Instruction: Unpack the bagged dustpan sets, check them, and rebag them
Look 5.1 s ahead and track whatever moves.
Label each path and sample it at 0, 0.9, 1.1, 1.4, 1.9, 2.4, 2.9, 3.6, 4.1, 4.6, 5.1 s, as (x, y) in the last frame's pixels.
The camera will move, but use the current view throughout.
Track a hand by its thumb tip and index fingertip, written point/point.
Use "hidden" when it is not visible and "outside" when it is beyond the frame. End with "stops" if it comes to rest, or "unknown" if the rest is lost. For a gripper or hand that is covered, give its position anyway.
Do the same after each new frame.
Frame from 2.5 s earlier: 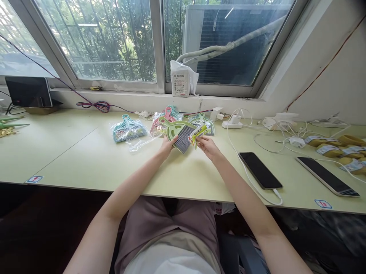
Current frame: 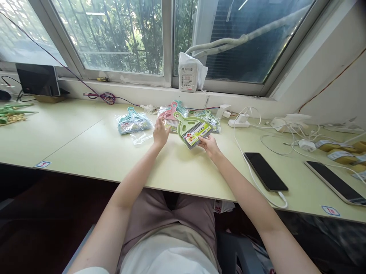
clear plastic bag: (143, 137) (136, 139) (131, 139) (129, 134) (123, 131) (130, 130) (163, 117) (161, 115) (170, 119) (182, 113) (191, 117)
left hand: (174, 126)/(166, 117) (156, 129)/(149, 126) (151, 132)/(144, 124) (150, 133)/(147, 127) (147, 133)/(145, 128) (146, 129)/(150, 126) (165, 130)/(173, 125) (163, 128)/(171, 120) (175, 134)/(185, 126) (164, 119)/(172, 119) (189, 134)/(195, 135)

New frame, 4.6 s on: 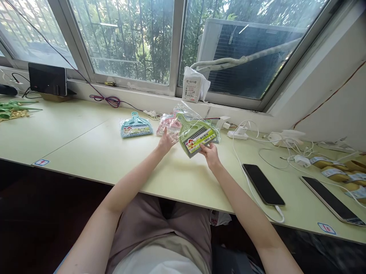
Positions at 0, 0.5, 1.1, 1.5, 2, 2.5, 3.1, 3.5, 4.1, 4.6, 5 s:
clear plastic bag: (186, 122) (195, 126) (197, 128) (200, 129) (197, 132) (199, 134) (198, 134) (198, 135) (198, 134) (198, 134) (202, 133)
left hand: (167, 126)/(174, 126) (191, 142)/(196, 143) (191, 141)/(194, 138) (195, 144)/(199, 140) (194, 146)/(193, 141) (195, 150)/(194, 142) (194, 150)/(194, 145) (194, 150)/(193, 145) (193, 149)/(193, 142) (194, 148)/(194, 143) (197, 146)/(200, 144)
right hand: (199, 144)/(203, 141) (202, 143)/(205, 142) (200, 144)/(205, 141) (202, 144)/(207, 139) (209, 138)/(207, 142) (209, 138)/(209, 143) (199, 147)/(202, 144) (199, 147)/(202, 144) (203, 142)/(205, 143) stops

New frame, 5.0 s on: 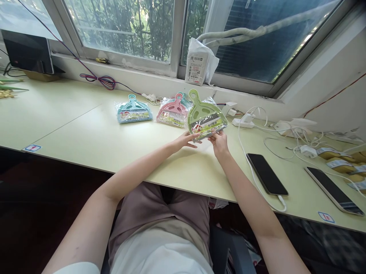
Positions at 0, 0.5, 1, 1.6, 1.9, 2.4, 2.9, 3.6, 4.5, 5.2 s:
green dustpan and brush set: (205, 117) (202, 119) (201, 120) (193, 118) (193, 123) (196, 122) (196, 120) (199, 120) stops
colorful label card: (208, 126) (205, 128) (204, 129) (194, 125) (194, 129) (196, 130) stops
clear plastic bag: (206, 119) (203, 122) (202, 122) (194, 121) (194, 124) (197, 124) (197, 122) (199, 122) stops
left hand: (200, 133)/(203, 131) (198, 134)/(197, 130) (194, 134)/(195, 131) (182, 128)/(183, 124) (182, 130)/(187, 128) (186, 133)/(188, 134) (186, 133)/(189, 134) (187, 122)/(195, 126) (189, 126)/(188, 122) (191, 126)/(189, 120)
right hand: (209, 128)/(213, 129) (208, 130)/(211, 130) (207, 128)/(208, 129) (213, 130)/(213, 120) (210, 129)/(209, 130) (212, 127)/(212, 128) (212, 127)/(216, 120) (213, 129)/(212, 127) unknown

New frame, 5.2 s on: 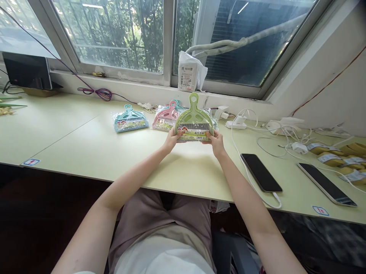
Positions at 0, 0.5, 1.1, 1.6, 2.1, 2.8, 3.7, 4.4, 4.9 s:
green dustpan and brush set: (194, 123) (193, 124) (192, 123) (142, 107) (136, 114) (128, 121) stops
colorful label card: (193, 134) (192, 135) (191, 134) (145, 115) (138, 121) (129, 128) stops
clear plastic bag: (194, 125) (193, 126) (192, 126) (143, 109) (137, 115) (128, 123) stops
green dustpan: (207, 121) (207, 121) (207, 121) (207, 121) (207, 121) (207, 121) hidden (183, 134) (186, 134)
green brush with gray bristles: hidden hidden hidden (206, 124) (206, 124) (206, 124) hidden (185, 134) (187, 136)
colorful label card: hidden hidden hidden (206, 127) (206, 127) (206, 127) hidden (186, 140) (185, 144)
clear plastic bag: (208, 122) (208, 122) (208, 122) (208, 122) (208, 122) (208, 122) hidden (183, 135) (186, 136)
left hand: (186, 131)/(184, 126) (188, 136)/(182, 131) (182, 132)/(180, 129) (133, 118)/(130, 116) unknown
right hand: (205, 131)/(205, 131) (204, 131)/(204, 132) (203, 131)/(203, 132) (200, 131)/(195, 131) (194, 137)/(190, 139) (205, 136)/(202, 134) unknown

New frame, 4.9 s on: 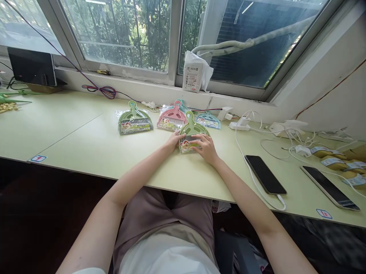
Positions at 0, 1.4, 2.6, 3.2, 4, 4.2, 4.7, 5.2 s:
green dustpan: (193, 135) (197, 130) (194, 140) (205, 128) (186, 130) (193, 131) (205, 137) (183, 140)
green brush with gray bristles: (193, 136) (198, 131) (196, 140) (206, 128) (187, 132) (194, 133) (200, 143) (220, 134)
colorful label card: (190, 144) (202, 136) (205, 142) (213, 133) (227, 142) stops
clear plastic bag: (193, 136) (197, 130) (173, 136) (142, 129) (147, 134) stops
left hand: (188, 135)/(187, 132) (185, 129)/(186, 130) (165, 121)/(162, 122) (154, 111)/(146, 103) (175, 124)/(174, 122) (181, 130)/(180, 128) (196, 142)/(195, 138) (173, 125)/(175, 130)
right hand: (192, 146)/(190, 144) (202, 136)/(210, 133) (205, 139)/(207, 132) (213, 133)/(218, 130) (223, 134)/(224, 123) (207, 135)/(205, 129) (198, 139)/(201, 139) (219, 127)/(218, 131)

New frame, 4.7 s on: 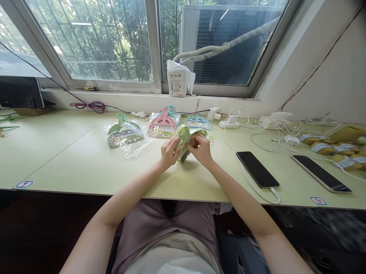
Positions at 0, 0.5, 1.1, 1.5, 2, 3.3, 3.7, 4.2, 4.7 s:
green dustpan: (189, 142) (173, 146) (170, 156) (171, 156) (182, 152) (194, 163) (186, 160) stops
green brush with gray bristles: (185, 148) (203, 137) (206, 156) (207, 156) (208, 149) (193, 161) (186, 159) stops
left hand: (183, 146)/(183, 143) (162, 132)/(165, 137) (163, 135)/(163, 138) (168, 139)/(165, 141) (168, 144)/(167, 148) (186, 152)/(182, 147) (183, 143)/(180, 138) (185, 147)/(187, 143) (186, 147)/(186, 142)
right hand: (185, 143)/(189, 143) (204, 130)/(204, 133) (205, 145)/(207, 148) (202, 148)/(207, 149) (202, 140)/(204, 143) (190, 149)/(188, 146) (186, 148)/(186, 144) (186, 150)/(184, 149) (186, 149)/(186, 146)

